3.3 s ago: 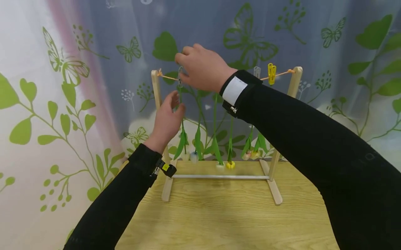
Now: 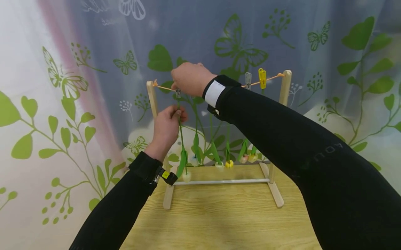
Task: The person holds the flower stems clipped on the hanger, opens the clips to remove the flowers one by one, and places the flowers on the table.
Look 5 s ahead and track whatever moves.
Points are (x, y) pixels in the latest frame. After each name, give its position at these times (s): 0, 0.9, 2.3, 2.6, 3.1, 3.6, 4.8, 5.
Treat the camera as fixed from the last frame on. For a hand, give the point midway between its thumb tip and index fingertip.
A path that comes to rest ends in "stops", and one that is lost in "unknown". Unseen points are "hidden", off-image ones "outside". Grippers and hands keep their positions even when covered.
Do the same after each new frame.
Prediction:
white tulip: (182, 144) (187, 150) (203, 141) (206, 140) (215, 138) (220, 137) (220, 150) (220, 154)
left hand: (184, 112) (187, 116) (195, 113) (190, 115) (187, 123) (191, 129) (193, 151) (194, 155)
right hand: (178, 91) (183, 87) (207, 155) (214, 153) (228, 144) (235, 141) (237, 149) (237, 153)

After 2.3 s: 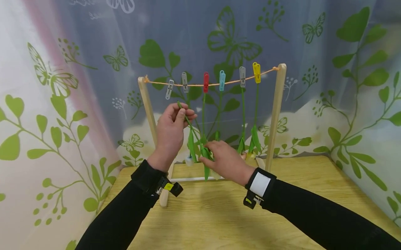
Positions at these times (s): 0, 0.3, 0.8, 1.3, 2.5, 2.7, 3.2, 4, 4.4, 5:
white tulip: (198, 138) (200, 137) (210, 135) (215, 134) (215, 147) (216, 151) (219, 160) (221, 171) (223, 176) (223, 181)
left hand: (188, 110) (184, 112) (181, 120) (185, 126) (188, 149) (188, 153) (192, 161) (195, 171) (196, 176) (196, 182)
right hand: (202, 152) (209, 150) (223, 140) (230, 137) (232, 146) (232, 149) (234, 157) (235, 168) (235, 172) (235, 178)

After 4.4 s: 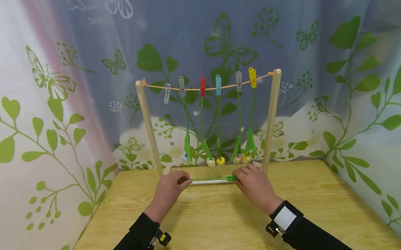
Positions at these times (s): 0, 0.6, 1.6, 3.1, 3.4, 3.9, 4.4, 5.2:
white tulip: (219, 179) (220, 184) (220, 195) (221, 204) stops
left hand: (192, 179) (192, 185) (194, 195) (193, 202) (193, 202) (194, 196) (195, 188) (190, 168)
right hand: (232, 176) (231, 182) (231, 190) (232, 199) (232, 200) (228, 193) (222, 180) (213, 144)

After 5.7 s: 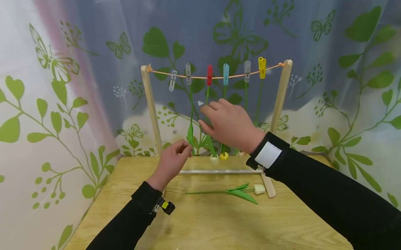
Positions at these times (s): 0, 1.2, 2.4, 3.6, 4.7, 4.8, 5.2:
pale blue tulip: (191, 119) (191, 119) (190, 133) (187, 137) (191, 139) (192, 140) (195, 147)
gray clothespin: (189, 74) (189, 74) (189, 74) (189, 82) (191, 86) stops
left hand: (192, 148) (191, 109) (196, 91) (195, 96) (198, 100) (198, 101) (198, 106)
right hand: (202, 117) (199, 76) (191, 66) (184, 78) (186, 83) stops

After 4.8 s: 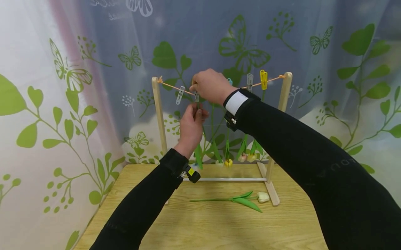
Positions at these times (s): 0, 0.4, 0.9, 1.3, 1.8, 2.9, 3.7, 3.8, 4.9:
pale blue tulip: (199, 143) (200, 148) (198, 153) (199, 155) (200, 155) (213, 148) (217, 152) (217, 151) (223, 146)
left hand: (202, 110) (202, 114) (203, 119) (204, 120) (204, 119) (215, 119) (219, 122) (217, 122) (206, 132)
right hand: (192, 92) (192, 92) (193, 88) (195, 81) (201, 76) (217, 146) (214, 154) (216, 154) (230, 155)

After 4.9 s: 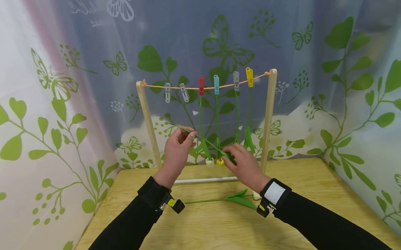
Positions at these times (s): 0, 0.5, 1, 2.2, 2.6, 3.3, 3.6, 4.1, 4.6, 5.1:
pale blue tulip: (213, 146) (217, 148) (219, 152) (222, 170) (222, 177) (223, 187) (223, 191) (224, 197) (224, 202) (224, 205)
left hand: (195, 133) (194, 140) (193, 150) (195, 172) (195, 179) (196, 189) (196, 193) (196, 198) (197, 203) (198, 204)
right hand: (221, 154) (226, 153) (227, 154) (228, 169) (227, 176) (227, 185) (227, 189) (227, 194) (228, 200) (229, 203)

